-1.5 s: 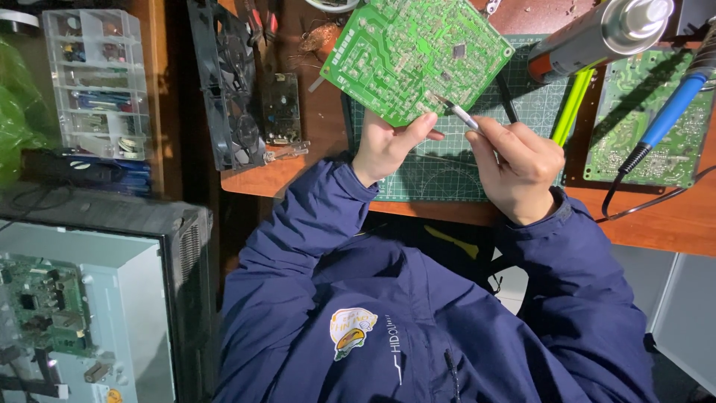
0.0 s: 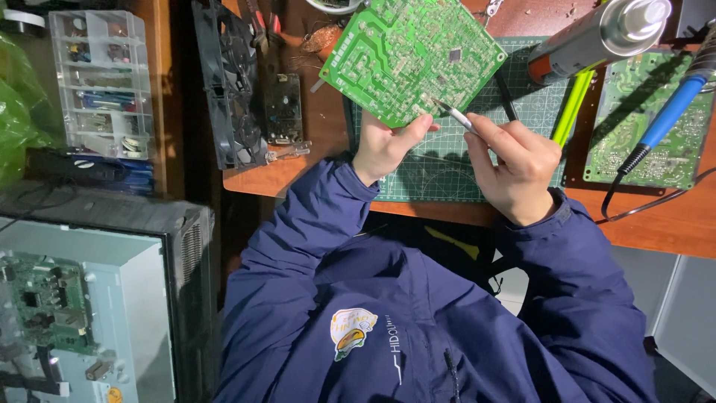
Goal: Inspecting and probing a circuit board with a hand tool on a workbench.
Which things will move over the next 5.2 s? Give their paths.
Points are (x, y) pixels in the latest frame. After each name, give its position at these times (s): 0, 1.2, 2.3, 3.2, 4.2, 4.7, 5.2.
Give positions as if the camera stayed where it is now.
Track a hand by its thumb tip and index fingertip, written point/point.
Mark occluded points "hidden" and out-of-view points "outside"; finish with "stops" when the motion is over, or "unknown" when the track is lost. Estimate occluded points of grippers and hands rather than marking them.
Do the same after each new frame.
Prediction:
silver craft knife: (474, 129) (484, 127) (471, 129) (496, 125) (483, 129) (504, 115) (500, 115)
left hand: (431, 127)/(407, 74) (428, 131)/(419, 85) (427, 128)/(425, 100) (428, 124)/(434, 109) (417, 122)/(394, 73) (418, 121)/(393, 68) (409, 120)/(381, 68)
right hand: (476, 127)/(467, 118) (482, 127)/(476, 122) (477, 131)/(465, 128) (500, 128)/(485, 121) (485, 132)/(478, 115) (508, 123)/(515, 96) (509, 122)/(506, 102)

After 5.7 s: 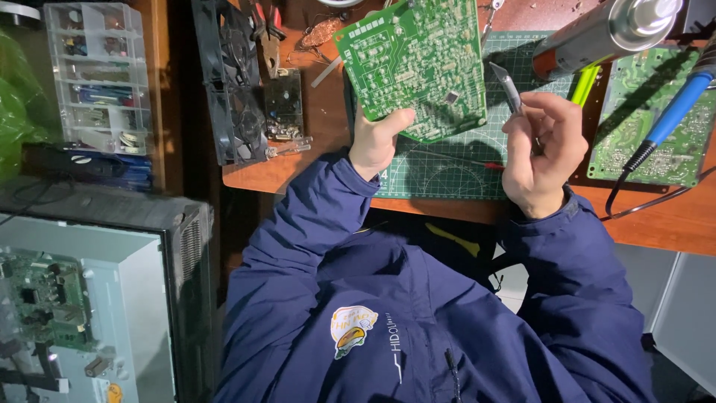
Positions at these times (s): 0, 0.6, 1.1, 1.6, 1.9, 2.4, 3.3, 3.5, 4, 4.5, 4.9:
silver craft knife: (517, 109) (519, 108) (515, 110) (513, 110) (513, 112) (512, 108) (520, 129) (508, 145) (487, 146) (502, 143) (505, 145)
left hand: (408, 114)/(374, 65) (410, 117)/(384, 66) (408, 111)/(382, 68) (405, 105)/(390, 66) (409, 110)/(382, 64) (401, 113)/(374, 65) (412, 117)/(390, 67) (416, 118)/(394, 65) (415, 123)/(391, 73) (415, 117)/(384, 65) (409, 123)/(382, 76)
right hand: (522, 116)/(523, 94) (521, 115)/(524, 91) (522, 119)/(524, 102) (519, 117)/(522, 103) (516, 117)/(521, 102) (507, 115)/(485, 111) (514, 129)/(508, 137) (519, 152)/(501, 140) (486, 164)/(465, 153) (494, 168)/(480, 156) (501, 171)/(482, 156)

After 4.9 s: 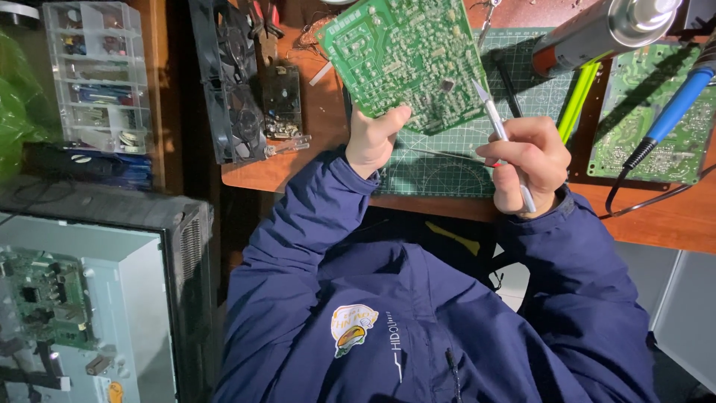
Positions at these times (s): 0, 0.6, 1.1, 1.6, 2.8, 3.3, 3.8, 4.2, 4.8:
green circuit board: (404, 62) (409, 57) (404, 49) (405, 46) (439, 68) (444, 68) (444, 67) (439, 53) (444, 56)
silver craft knife: (505, 143) (483, 163) (477, 164) (505, 156) (532, 127) (532, 122) (542, 119) (545, 108) (516, 107)
left hand: (408, 121)/(382, 74) (417, 110)/(385, 62) (413, 104)/(381, 57) (421, 117)/(402, 66) (424, 132)/(405, 65) (405, 115)/(408, 65) (377, 77)/(392, 63) (395, 90)/(388, 50) (407, 104)/(399, 63)
right hand: (500, 169)/(481, 154) (461, 192)/(457, 162) (457, 208)/(453, 168) (490, 166)/(486, 150) (513, 128)/(514, 114) (510, 113)/(518, 114) (519, 110)/(529, 114) (517, 119)/(531, 97) (467, 157)/(503, 110)

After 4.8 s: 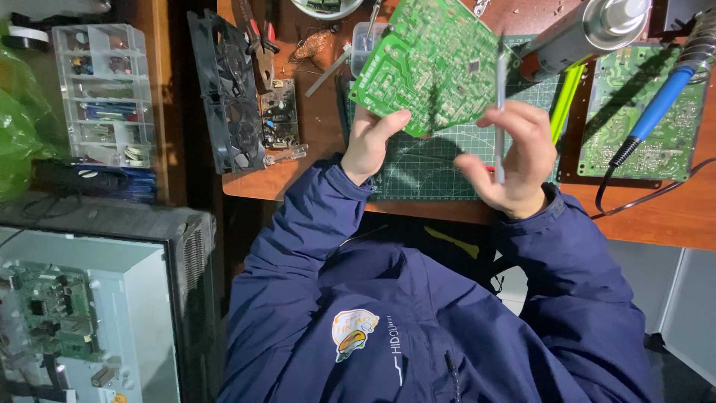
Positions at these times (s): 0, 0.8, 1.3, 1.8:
silver craft knife: (500, 110) (474, 140) stops
right hand: (456, 159)/(488, 113) (453, 131)/(453, 122) (457, 126)/(453, 115) (458, 126)/(452, 115)

